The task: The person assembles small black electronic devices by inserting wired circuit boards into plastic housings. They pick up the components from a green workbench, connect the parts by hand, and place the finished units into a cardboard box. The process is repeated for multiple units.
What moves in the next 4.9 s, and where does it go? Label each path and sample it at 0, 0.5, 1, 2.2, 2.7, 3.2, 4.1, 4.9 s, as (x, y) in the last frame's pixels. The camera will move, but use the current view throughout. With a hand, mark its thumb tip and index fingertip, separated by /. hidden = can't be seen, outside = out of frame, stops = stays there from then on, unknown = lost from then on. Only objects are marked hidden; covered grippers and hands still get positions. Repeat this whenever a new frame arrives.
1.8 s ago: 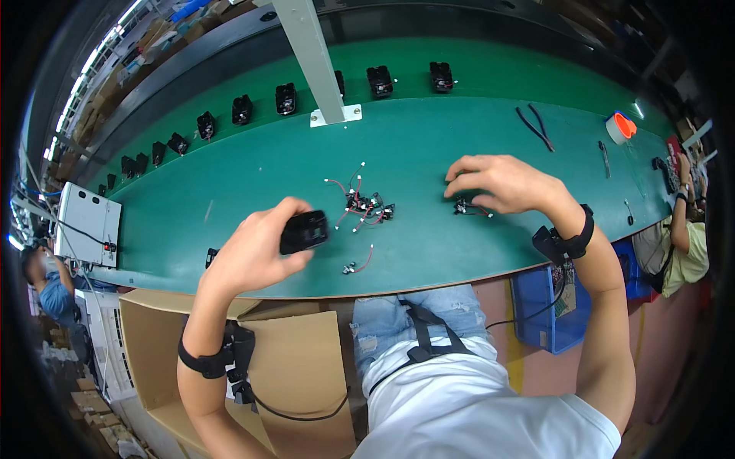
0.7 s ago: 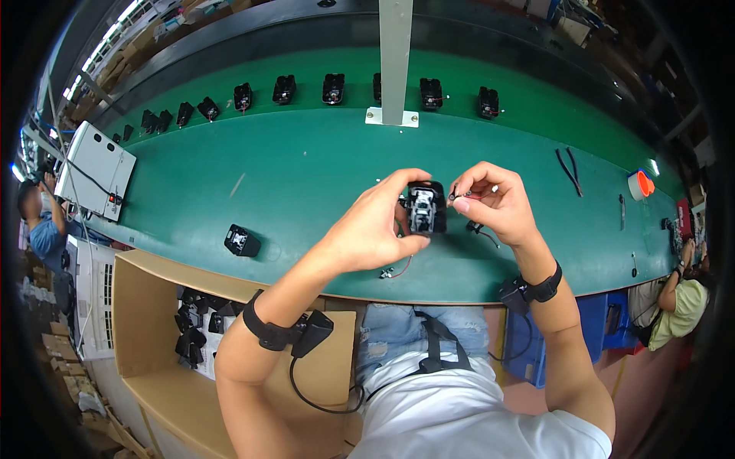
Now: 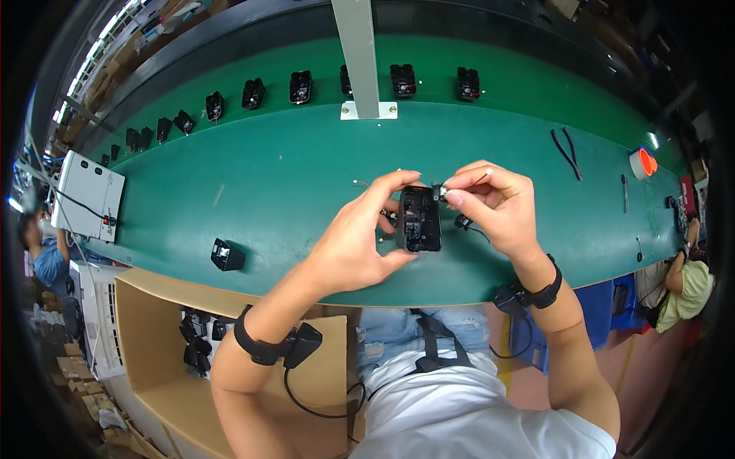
black plastic housing: (420, 218) (430, 220) (430, 228) (427, 204) (441, 155) (489, 87) (458, 78) (458, 78)
black plastic housing: (227, 255) (227, 255) (227, 255) (227, 255) (227, 255) (225, 248) (395, 216) (399, 228)
small wired circuit board: (440, 193) (442, 204) (430, 216) hidden hidden hidden hidden hidden
small wired circuit board: (463, 221) (463, 221) (463, 221) (463, 221) (463, 221) (463, 221) (431, 199) (447, 224)
left hand: (409, 256)/(418, 179) (421, 253)/(424, 177) (424, 258)/(430, 183) (407, 175)/(416, 200) (353, 202)/(336, 185) (237, 260)/(219, 230) (403, 238)/(409, 185) (402, 237)/(418, 192)
right hand: (450, 195)/(448, 186) (447, 203)/(455, 197) (439, 225)/(435, 208) (461, 207)/(426, 215) (452, 196)/(454, 171) (491, 102)/(495, 81) (443, 197)/(428, 185) (454, 223)/(453, 211)

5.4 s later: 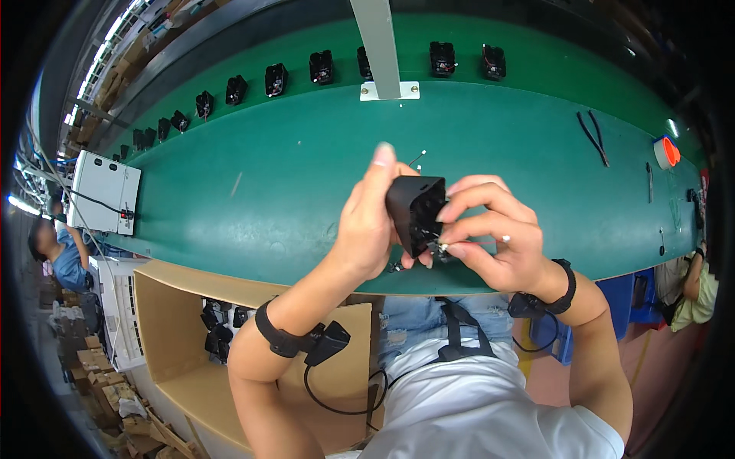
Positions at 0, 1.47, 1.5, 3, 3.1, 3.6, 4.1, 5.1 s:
black plastic housing: (416, 213) (436, 203) (440, 196) (482, 60) stops
black plastic housing: hidden hidden hidden (265, 352) (268, 352) (273, 349) (252, 345) (293, 161)
left hand: (375, 147)/(426, 192) (386, 163)/(379, 199) (373, 165)/(364, 196) (296, 370)/(258, 344) (298, 369)/(260, 343) (289, 360)/(261, 341) (269, 357)/(249, 333) (287, 213)/(296, 143)
right hand: (450, 247)/(452, 237) (479, 197)/(464, 205) (484, 192)/(470, 200) (561, 137)/(550, 124) (561, 137)/(550, 125) (567, 136)/(555, 126) (568, 137)/(555, 126) (404, 206)/(392, 196)

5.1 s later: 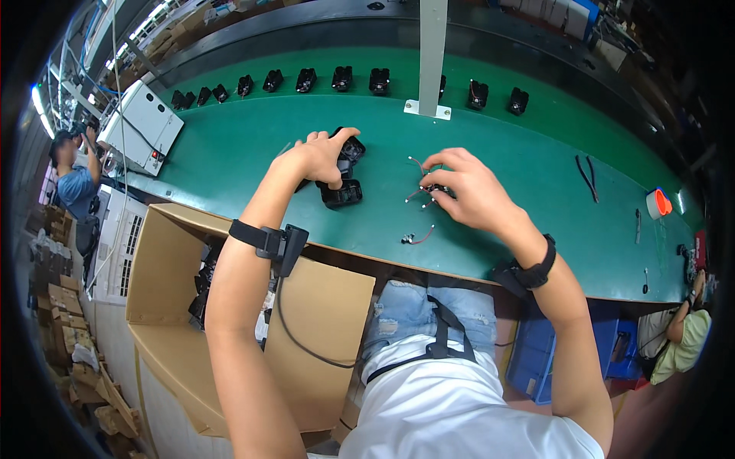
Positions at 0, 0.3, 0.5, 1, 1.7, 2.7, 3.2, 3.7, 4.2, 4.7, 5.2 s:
black plastic housing: (349, 146) (359, 138) (392, 124) (439, 171) (429, 157) (414, 151) (426, 153) (443, 149) (441, 152) (446, 146) (452, 153)
small wired circuit board: hidden hidden (442, 184) (456, 182) (437, 174) (439, 185) (451, 164) (456, 157) (458, 163) (461, 168) (464, 154)
left hand: (333, 186)/(354, 133) (367, 172)/(362, 126) (400, 146)/(400, 120) (458, 190)/(446, 166) (432, 185)/(432, 163) (409, 182)/(425, 147) (418, 184)/(429, 142) (439, 193)/(445, 130) (439, 195)/(447, 149) (431, 185)/(452, 158) (442, 187)/(450, 136)
right hand: (437, 194)/(430, 184) (416, 194)/(413, 187) (439, 163)/(437, 161) (461, 154)/(456, 155) (445, 176)/(445, 169) (447, 187)/(448, 171) (453, 171)/(445, 152) (463, 164)/(462, 151) (468, 167)/(464, 156) (463, 171)/(465, 166) (472, 156)/(476, 144)

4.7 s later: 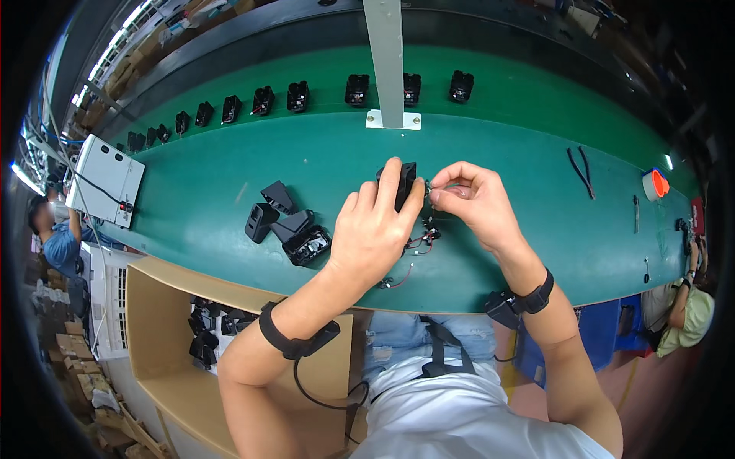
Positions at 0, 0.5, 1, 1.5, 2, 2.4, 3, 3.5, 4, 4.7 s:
black plastic housing: (401, 185) (408, 197) (403, 196) (404, 202) (405, 202) (406, 208) (495, 96) (463, 95) stops
black plastic housing: (278, 196) (278, 196) (278, 196) (278, 196) (278, 196) (278, 196) (318, 192) (354, 189) (370, 207) (392, 215)
small wired circuit board: (428, 192) (430, 176) (415, 210) (415, 215) hidden hidden hidden hidden hidden hidden
small wired circuit board: hidden hidden hidden hidden hidden hidden (414, 200) (410, 204) (405, 203) (402, 223)
left hand: (397, 215)/(416, 183) (409, 217)/(409, 160) (415, 235)/(406, 165) (417, 238)/(413, 168) (416, 227)/(411, 161) (425, 223)/(406, 163) (316, 192)/(302, 167) (360, 204)/(346, 154) (365, 230)/(372, 170) (390, 241)/(399, 179)
right hand: (432, 195)/(433, 188) (440, 178)/(444, 160) (424, 209)/(424, 185) (420, 217)/(420, 199) (422, 219)/(412, 209) (434, 211)/(423, 211) (492, 108)/(494, 95) (414, 201)/(411, 189) (414, 207)/(408, 198) (416, 223)/(415, 216)

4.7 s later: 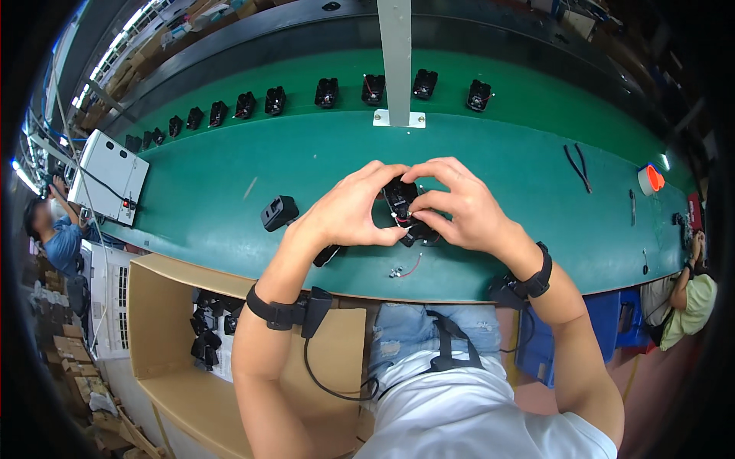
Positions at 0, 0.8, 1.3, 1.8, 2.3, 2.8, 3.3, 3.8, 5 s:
black plastic housing: (402, 202) (430, 190) (426, 191) (486, 94) (518, 101) stops
black plastic housing: (304, 218) (304, 218) (304, 218) (317, 222) (329, 225) (351, 169) (352, 172) (382, 170) (423, 203)
small wired circuit board: (437, 222) (437, 222) (437, 222) (437, 222) (437, 222) (442, 206) (443, 217) (449, 229) (448, 210)
left hand: (398, 230)/(406, 172) (427, 219)/(424, 164) (430, 212)/(423, 157) (357, 240)/(341, 184) (323, 251)/(306, 201) (350, 195)/(343, 170) (352, 180)/(338, 148) (382, 185)/(370, 153) (416, 233)/(420, 187)
right hand: (423, 213)/(422, 206) (433, 206)/(431, 202) (458, 189)/(428, 183) (470, 120)/(473, 107) (483, 128)/(484, 116) (436, 213)/(431, 204) (441, 225)/(426, 212) (439, 203)/(429, 198) (451, 215)/(451, 206)

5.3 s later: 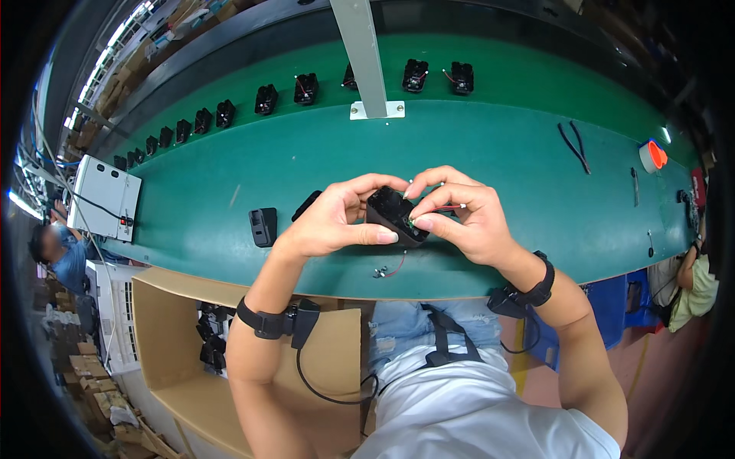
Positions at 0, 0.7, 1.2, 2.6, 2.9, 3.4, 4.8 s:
black plastic housing: (396, 216) (403, 201) (408, 202) (472, 81) stops
black plastic housing: (307, 207) (307, 207) (307, 207) (362, 208) (365, 201) (396, 205) (410, 211)
small wired circuit board: hidden hidden hidden (454, 183) (459, 183) (471, 173) (435, 169)
left hand: (396, 239)/(405, 188) (395, 211)/(405, 169) (405, 186)/(422, 192) (374, 232)/(368, 175) (369, 220)/(364, 175) (397, 224)/(408, 172) (406, 238)/(408, 192)
right hand: (418, 228)/(418, 218) (426, 226)/(420, 215) (437, 228)/(424, 217) (456, 205)/(449, 181) (465, 196)/(461, 177) (465, 182)/(456, 163) (460, 186)/(454, 182)

